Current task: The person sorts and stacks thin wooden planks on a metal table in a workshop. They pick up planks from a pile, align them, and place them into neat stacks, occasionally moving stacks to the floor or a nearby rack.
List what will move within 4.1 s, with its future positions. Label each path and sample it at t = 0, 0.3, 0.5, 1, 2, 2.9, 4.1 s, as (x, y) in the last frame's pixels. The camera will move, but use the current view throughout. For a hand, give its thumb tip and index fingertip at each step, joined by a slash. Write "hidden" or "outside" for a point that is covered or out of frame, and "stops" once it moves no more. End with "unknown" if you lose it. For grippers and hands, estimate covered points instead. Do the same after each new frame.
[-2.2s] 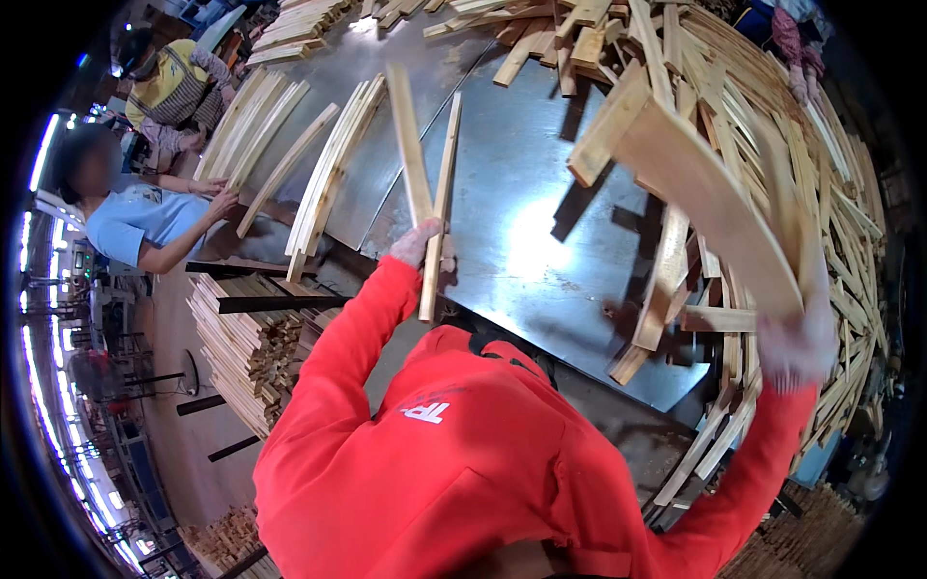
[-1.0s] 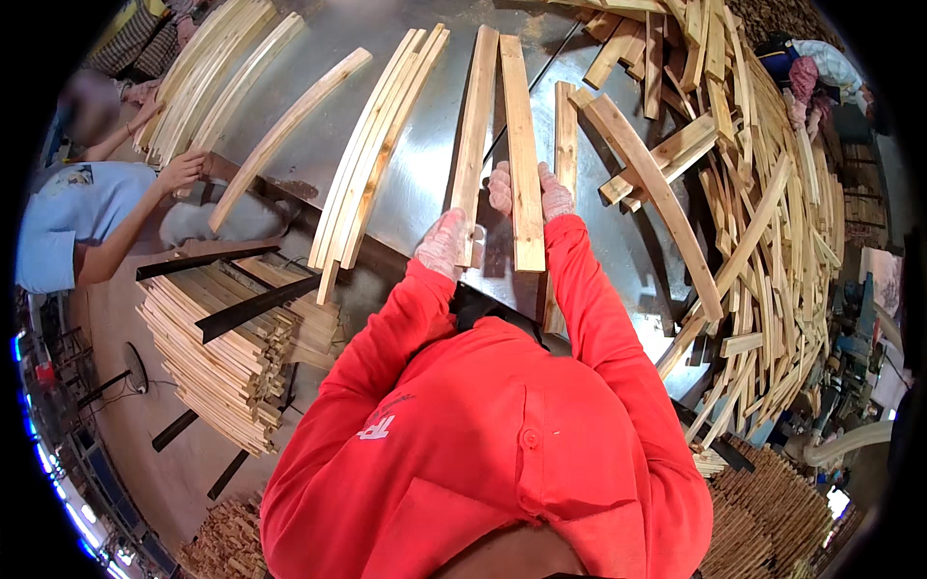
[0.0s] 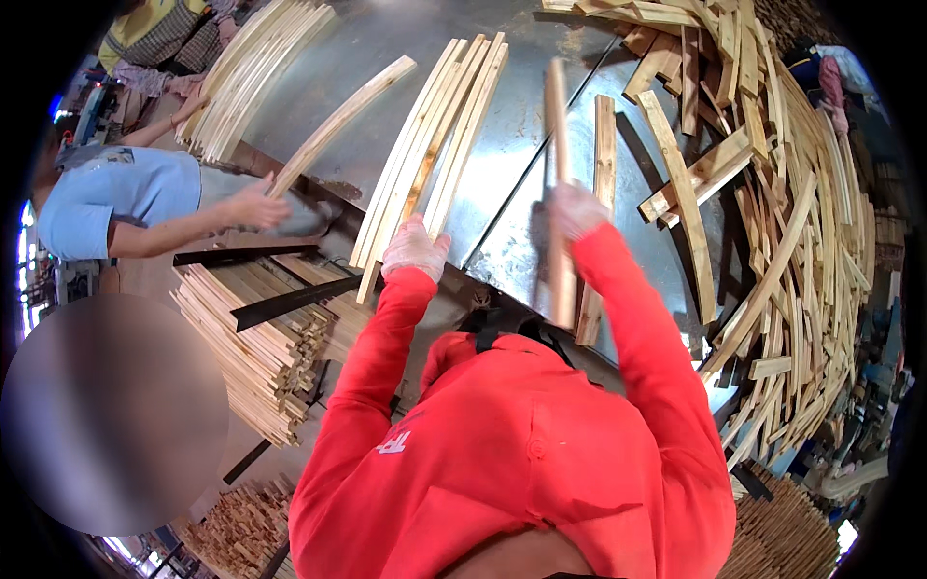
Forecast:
bundle of aligned curved planks: (417, 152) (417, 152) (417, 152) (417, 152) (440, 162) (440, 154) (440, 154)
knotty wooden plank: (601, 210) (600, 182) (589, 212) (460, 165) hidden hidden hidden
left hand: (446, 237)/(409, 218) (457, 247)/(420, 207) (450, 244)/(413, 199) (395, 199)/(383, 201) (408, 204)/(389, 199) (406, 208)/(388, 199) (631, 232)/(626, 213)
right hand: (551, 203)/(559, 197) (548, 196)/(580, 174) (574, 234)/(609, 217) (609, 186)/(624, 173) (479, 76)/(480, 79) outside (659, 306)/(655, 293)

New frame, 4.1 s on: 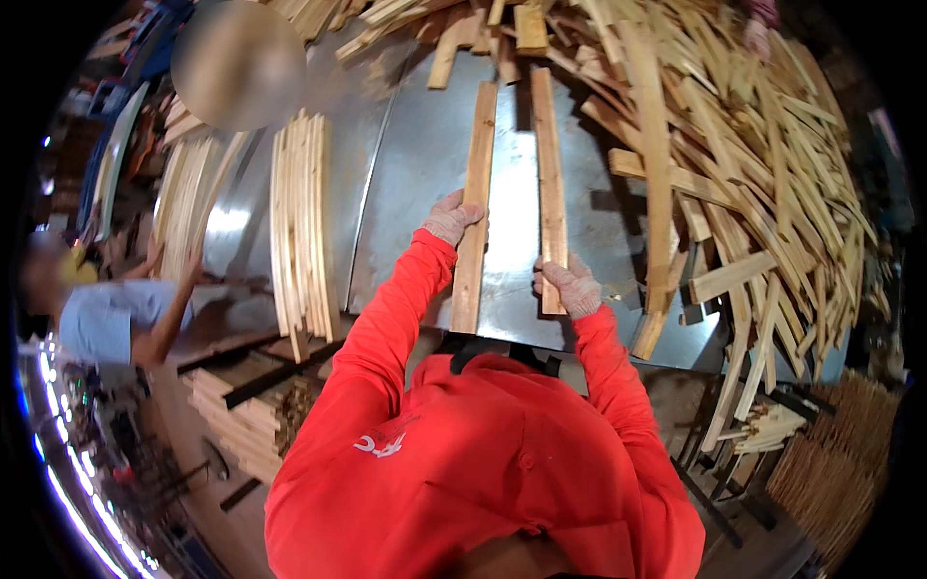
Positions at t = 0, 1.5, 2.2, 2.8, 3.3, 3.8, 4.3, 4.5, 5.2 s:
bundle of aligned curved planks: (300, 232) (327, 224) (309, 213) (308, 225) (320, 225) (320, 225) (320, 225) (320, 225) (303, 202)
yellowish wooden plank: hidden hidden hidden (318, 192) (239, 253) (234, 461) hidden hidden hidden
left hand: (480, 209)/(478, 193) (298, 214)/(288, 212) (335, 240)/(299, 214) (329, 249)/(308, 232) (251, 280)/(259, 263) (246, 457)/(244, 463) (248, 424)/(253, 437) (241, 360)/(234, 344) (262, 167)/(262, 158)
right hand: (547, 266)/(546, 254) (335, 212)/(370, 192) (336, 125)/(346, 104) (320, 89)/(325, 78) (334, 231)/(352, 203) (357, 198)/(380, 172) (362, 241)/(385, 221) (368, 204)/(386, 181) (290, 156)/(316, 117)

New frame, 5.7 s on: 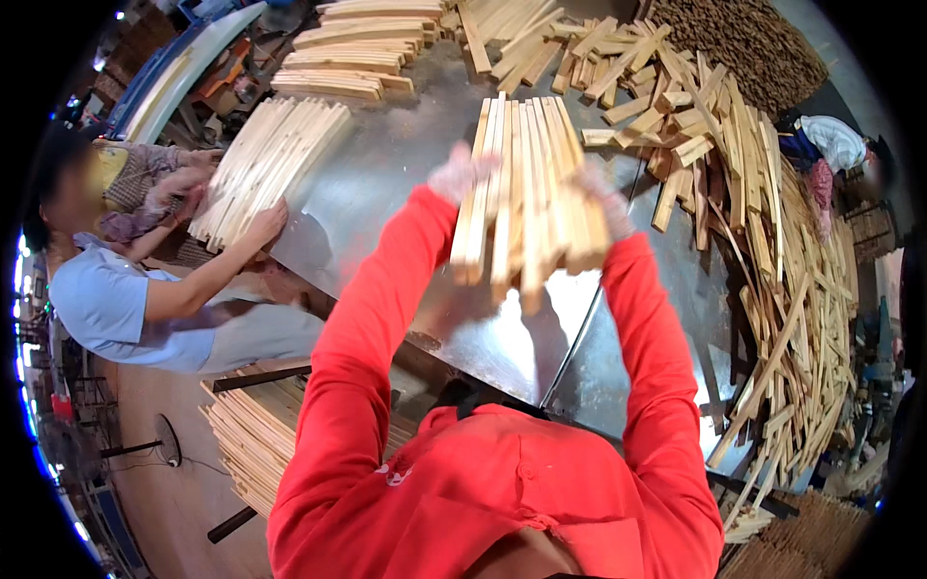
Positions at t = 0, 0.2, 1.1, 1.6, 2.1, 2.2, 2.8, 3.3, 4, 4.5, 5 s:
bundle of aligned curved planks: (529, 188) (508, 246) (407, 238) (388, 228) stops
tan wooden plank: hidden hidden (440, 237) (447, 242) (449, 242) (392, 279) (262, 481) hidden hidden hidden hidden
long curved wooden plank: (756, 369) (756, 369) (756, 369) (756, 369) (756, 369) (756, 369) (756, 369) (756, 369) (756, 369) (783, 337) (693, 394)
left hand: (493, 160)/(502, 146) (486, 258)/(465, 234) (373, 250)/(353, 239) (387, 263)/(364, 239) (413, 366)/(407, 323) (376, 417)/(360, 381) (310, 504)/(293, 507) (286, 467)/(282, 461) (364, 378)/(360, 361) (571, 346)/(572, 332) (678, 391)/(672, 374)
right hand: (568, 186)/(579, 166) (521, 279)/(552, 256) (406, 289)/(446, 257) (426, 284)/(444, 263) (482, 263)/(486, 257) (446, 260)/(446, 259) (455, 276)/(455, 274) (489, 346)/(488, 349) (662, 419)/(676, 409) (728, 393)/(743, 388) (759, 359)/(768, 349)

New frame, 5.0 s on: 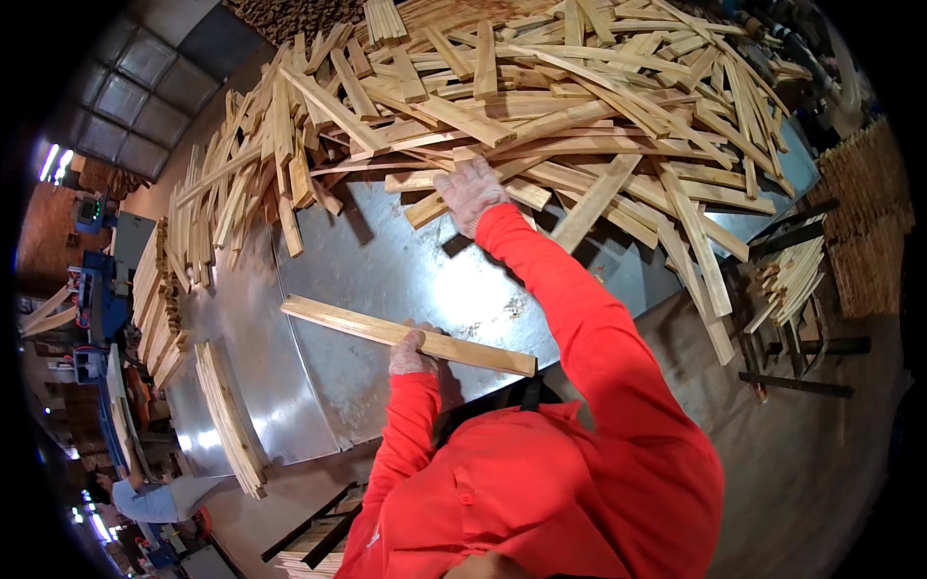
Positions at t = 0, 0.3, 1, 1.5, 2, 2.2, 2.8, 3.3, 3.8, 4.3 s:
long curved wooden plank: (406, 336) (397, 310) (316, 409) (270, 422) (252, 438) (264, 420) (283, 367) (309, 401) (286, 395) (286, 395)
knotty yellow plank: (500, 169) (429, 287) (359, 359) (290, 399) (271, 429) (292, 423) (273, 339) (458, 224) hidden hidden
reddish wooden plank: hidden (538, 184) (521, 198) (448, 260) (269, 307) (193, 265) hidden hidden hidden hidden
knotty curved plank: hidden hidden hidden hidden hidden hidden hidden hidden (627, 150) (676, 183)
left hand: (414, 338)/(405, 326) (409, 320)/(406, 311) (287, 403)/(296, 395) (258, 418)/(255, 411) (255, 430)/(259, 423) (279, 414)/(286, 406) (279, 363)/(285, 352) (322, 394)/(323, 398) (428, 346)/(410, 325) (560, 256)/(536, 198)
right hand: (447, 206)/(440, 188) (373, 332)/(365, 339) (503, 221)/(502, 212) (449, 263)/(429, 246) (303, 353)/(309, 343) (212, 269)/(227, 274) (314, 374)/(320, 352) (457, 337)/(456, 304) (666, 228)/(682, 202) (704, 293)/(726, 270)

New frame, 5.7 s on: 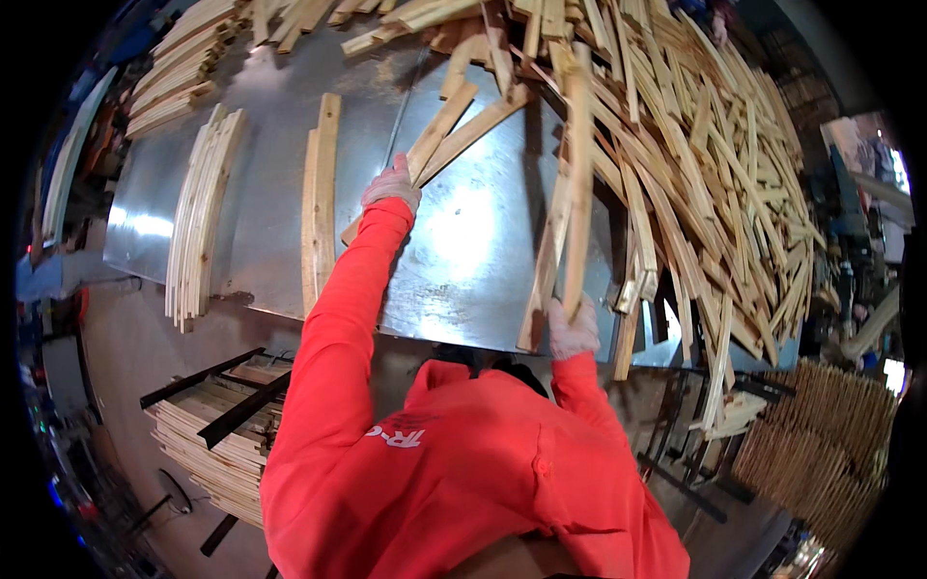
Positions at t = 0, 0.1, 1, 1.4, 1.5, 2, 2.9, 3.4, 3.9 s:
pair of wooden planks: (424, 156) (429, 169) (412, 252) (348, 233) (332, 233) (341, 226) hidden hidden hidden
knotty curved plank: (581, 181) (558, 178) (461, 184) (389, 194) (412, 189) (363, 209) hidden hidden hidden
long knotty plank: (549, 246) (539, 270) (450, 262) (419, 244) (419, 244) (419, 244) (416, 234) (462, 246) (353, 186)
small bundle of planks: hidden hidden hidden hidden hidden hidden (329, 223) (317, 237) (282, 245)
left hand: (421, 199)/(400, 166) (430, 211)/(407, 181) (423, 258)/(415, 276) (365, 255)/(338, 256) (343, 259)/(303, 252) (364, 277)/(328, 271) (357, 288)/(299, 264) (344, 290)/(285, 266) (263, 286)/(305, 256)
right hand: (547, 301)/(572, 286) (537, 299)/(567, 285) (466, 297)/(483, 277) (452, 295)/(471, 270) (456, 302)/(477, 277) (419, 302)/(440, 272) (446, 318)/(439, 307) (489, 342)/(484, 321) (363, 278)/(368, 270)

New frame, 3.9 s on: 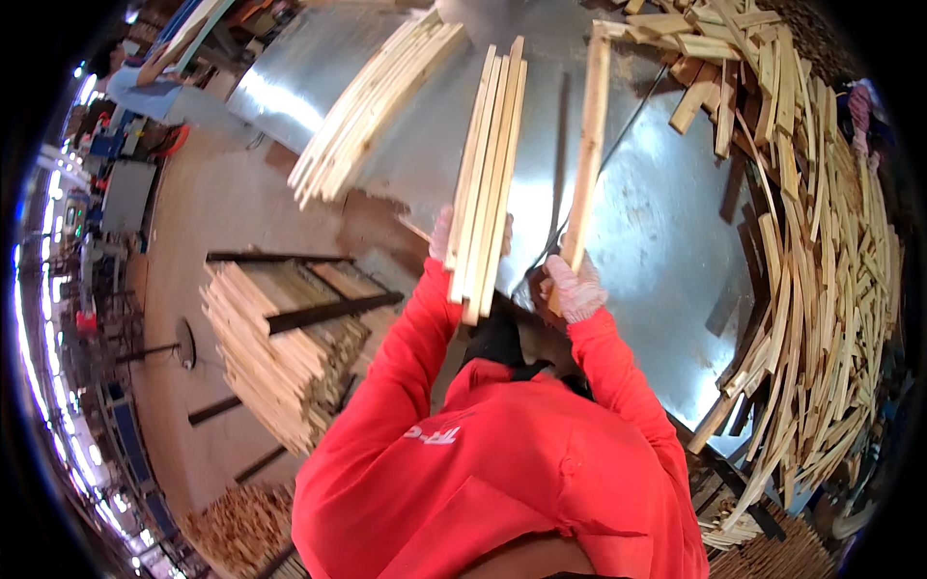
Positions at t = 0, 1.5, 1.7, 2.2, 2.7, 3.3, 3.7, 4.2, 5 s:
long knotty plank: (587, 166) (673, 362) (716, 432) outside (698, 568) (706, 543) (704, 543) (707, 543) hidden
pale curved plank: hidden hidden hidden (754, 479) (754, 479) hidden hidden (740, 433) (725, 469)
left hand: (446, 211)/(503, 205) (717, 284)/(724, 272) (774, 366)/(779, 353) (762, 471)/(774, 455) (741, 498)/(760, 479) (758, 455)/(770, 430) (760, 447)/(782, 429) (756, 422)/(750, 404) (685, 514)/(672, 483)
right hand: (554, 257)/(557, 251) (596, 461)/(589, 448) (616, 501)/(616, 492) (670, 568)/(662, 562) (678, 556)/(668, 558) (684, 534)/(675, 541) (685, 531)/(678, 531) (698, 535)/(692, 538) (735, 479)/(767, 452)

